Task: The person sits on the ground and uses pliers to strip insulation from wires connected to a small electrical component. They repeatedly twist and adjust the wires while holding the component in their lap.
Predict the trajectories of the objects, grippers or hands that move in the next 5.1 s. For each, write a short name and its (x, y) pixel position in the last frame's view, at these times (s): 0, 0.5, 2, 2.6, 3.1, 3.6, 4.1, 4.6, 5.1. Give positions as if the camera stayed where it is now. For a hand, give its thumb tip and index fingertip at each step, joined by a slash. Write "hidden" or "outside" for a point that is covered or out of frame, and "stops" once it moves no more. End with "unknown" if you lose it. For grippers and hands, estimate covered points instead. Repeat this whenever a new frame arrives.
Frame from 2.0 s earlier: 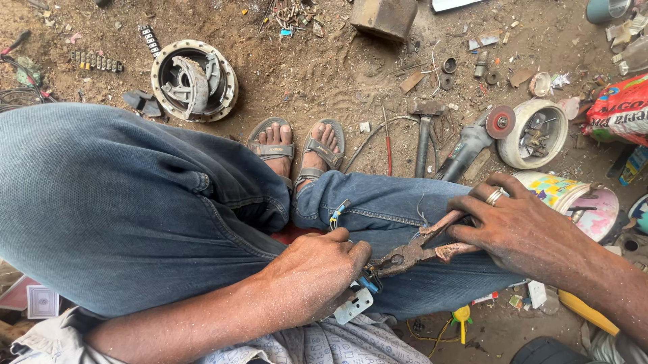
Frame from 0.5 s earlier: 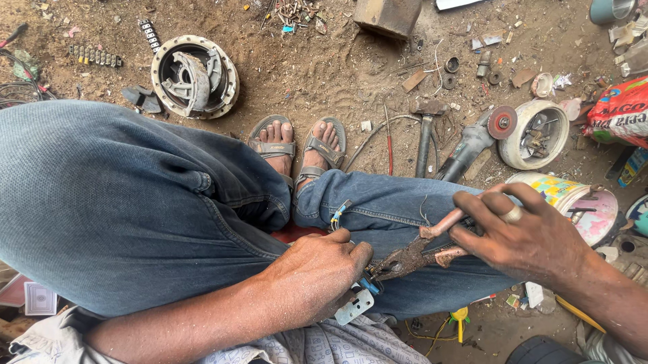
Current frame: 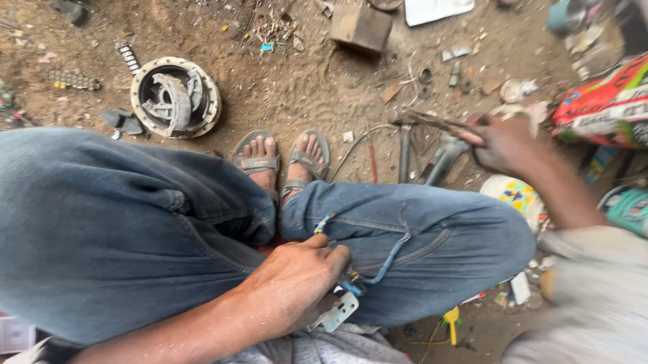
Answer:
red-handled pliers: (446, 125) (377, 163) stops
left hand: (330, 301)/(330, 271) (338, 297)/(334, 266) (345, 296)/(340, 269) (341, 302)/(335, 272) (338, 300)/(337, 268) stops
right hand: (469, 142)/(467, 131) (435, 156)/(434, 155) (376, 290)/(375, 279) (375, 287)/(363, 271) (371, 280)/(362, 268) (371, 283)/(365, 267) (374, 285)/(364, 272) (371, 271)/(364, 263) (371, 282)/(366, 272)

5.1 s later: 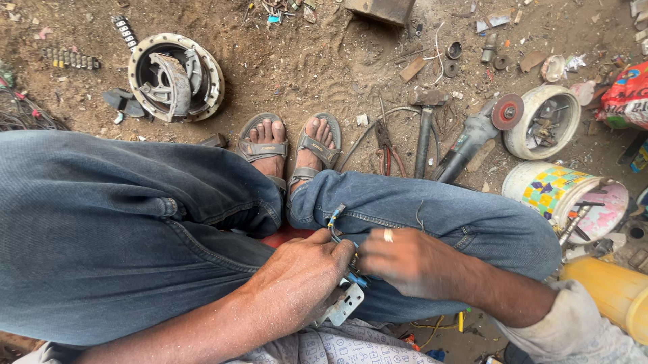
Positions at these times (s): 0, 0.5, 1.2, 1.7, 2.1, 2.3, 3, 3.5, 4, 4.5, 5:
red-handled pliers: (386, 148) (386, 148) (386, 148) (386, 148) (386, 148) (386, 148) (386, 148) (386, 148) (383, 146) (548, 99) (398, 235)
electrical component with metal bracket and blue wires: (348, 285) (347, 283) (345, 284) (347, 287) (347, 286) (346, 287) (340, 267) (326, 252) (340, 250) (333, 261) (330, 267)
left hand: (338, 295)/(335, 265) (338, 295)/(335, 264) (333, 298)/(339, 257) (336, 299)/(340, 257) (338, 298)/(340, 259) (340, 298)/(346, 252) (338, 281)/(340, 229) (321, 264)/(316, 219) (332, 264)/(330, 220) (330, 275)/(328, 234) (327, 282)/(327, 236)
right hand: (373, 278)/(369, 269) (378, 286)/(369, 274) (377, 286)/(373, 275) (367, 288)/(369, 280) (384, 289)/(381, 277) (384, 290)/(378, 275) (619, 133)/(638, 132) (555, 141)/(555, 138) (387, 160)/(397, 155) (520, 152)/(535, 164) (430, 251)/(414, 242)

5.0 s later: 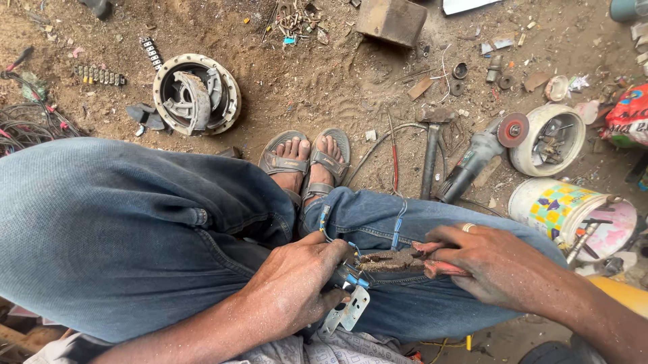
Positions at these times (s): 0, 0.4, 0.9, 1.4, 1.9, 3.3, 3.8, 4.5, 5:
red-handled pliers: (413, 260) (418, 264) (418, 256) (416, 252) (418, 257) (419, 259) (417, 260) (422, 254) (467, 167)
left hand: (344, 304)/(345, 257) (345, 304)/(344, 261) (344, 309)/(349, 274) (347, 313)/(353, 273) (346, 311)/(351, 275) (348, 314)/(352, 275) (345, 310)/(351, 273) (344, 307)/(350, 274) (342, 307)/(344, 272)
right hand: (444, 277)/(428, 267) (450, 283)/(425, 265) (453, 249)/(444, 234) (444, 244)/(438, 228) (445, 262)/(436, 245) (440, 238)/(437, 223) (445, 261)/(430, 247) (449, 240)/(441, 227) (471, 176)/(470, 169)

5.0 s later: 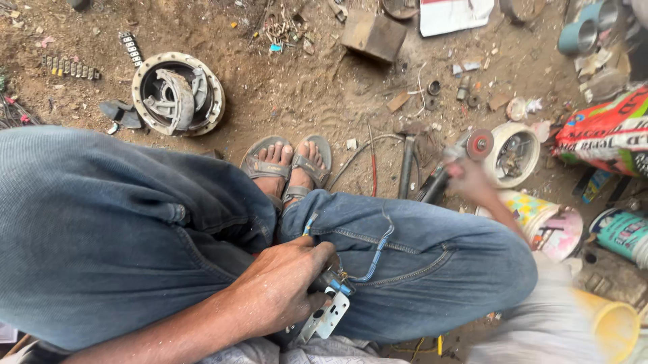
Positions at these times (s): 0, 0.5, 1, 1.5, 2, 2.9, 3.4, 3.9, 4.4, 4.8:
red-handled pliers: (441, 168) (388, 177) stops
electrical component with metal bracket and blue wires: (331, 294) (331, 295) (333, 301) (334, 300) (335, 297) (333, 301) (334, 299) (333, 302) (326, 304) (324, 312)
left hand: (327, 305)/(327, 270) (322, 303)/(328, 270) (328, 311)/(329, 274) (331, 311)/(330, 273) (331, 310)/(329, 270) (330, 312)/(336, 270) (332, 310)/(334, 266) (332, 312)/(334, 270) (334, 314)/(334, 271) (337, 322)/(338, 277)
right hand: (446, 177)/(445, 171) (435, 171)/(433, 161) (367, 295)/(351, 278) (367, 301)/(360, 284) (364, 295)/(355, 278) (358, 303)/(357, 288) (366, 293)/(355, 274) (365, 292)/(356, 273) (360, 292)/(354, 280) (365, 296)/(357, 278)

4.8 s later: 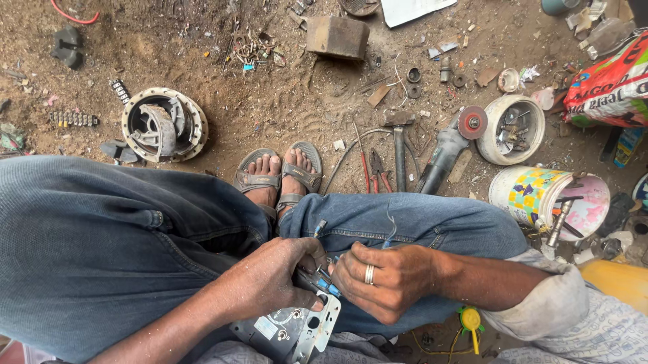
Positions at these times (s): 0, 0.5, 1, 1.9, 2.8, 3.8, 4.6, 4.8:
electrical component with metal bracket and blue wires: (309, 305) (314, 299) (312, 301) (310, 310) (308, 309) (311, 308) (314, 301) (313, 287)
left hand: (322, 314)/(322, 271) (318, 307)/(317, 263) (319, 309)/(318, 268) (317, 316)/(316, 276) (318, 314)/(314, 275) (318, 315)/(315, 275) (317, 309)/(321, 259) (316, 300)/(315, 256)
right hand: (350, 287)/(338, 269) (352, 286)/(341, 271) (345, 284)/(340, 272) (352, 294)/(343, 278) (346, 285)/(339, 271) (346, 288)/(340, 275) (438, 195)/(435, 182) (544, 128)/(550, 121)

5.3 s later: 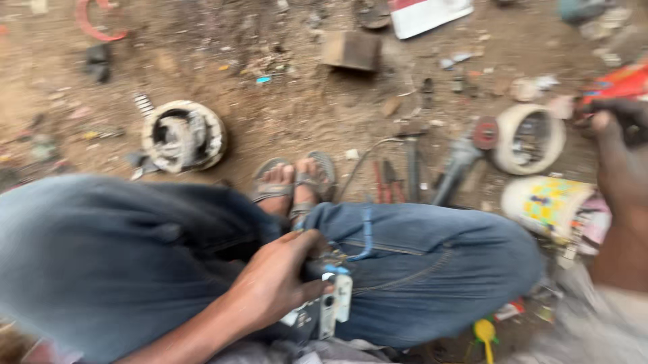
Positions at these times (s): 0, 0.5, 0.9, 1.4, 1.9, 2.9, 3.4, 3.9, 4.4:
electrical component with metal bracket and blue wires: (326, 286) (323, 277) (323, 274) (328, 275) (329, 279) (327, 285) (338, 287) (339, 286) (327, 275)
left hand: (326, 293)/(319, 252) (322, 291)/(322, 238) (323, 294)/(320, 205) (327, 297)/(328, 242) (327, 300)/(328, 251) (324, 306)/(325, 255) (333, 307)/(336, 266) (332, 307)/(340, 275) (323, 295)/(330, 263)
right hand: (579, 143)/(587, 118) (342, 297)/(330, 258) (335, 286)/(327, 255) (332, 269)/(328, 252) (337, 270)/(337, 254) (337, 276)/(339, 260) (343, 267)/(339, 266) (345, 255)/(346, 258) (310, 128)/(312, 131)

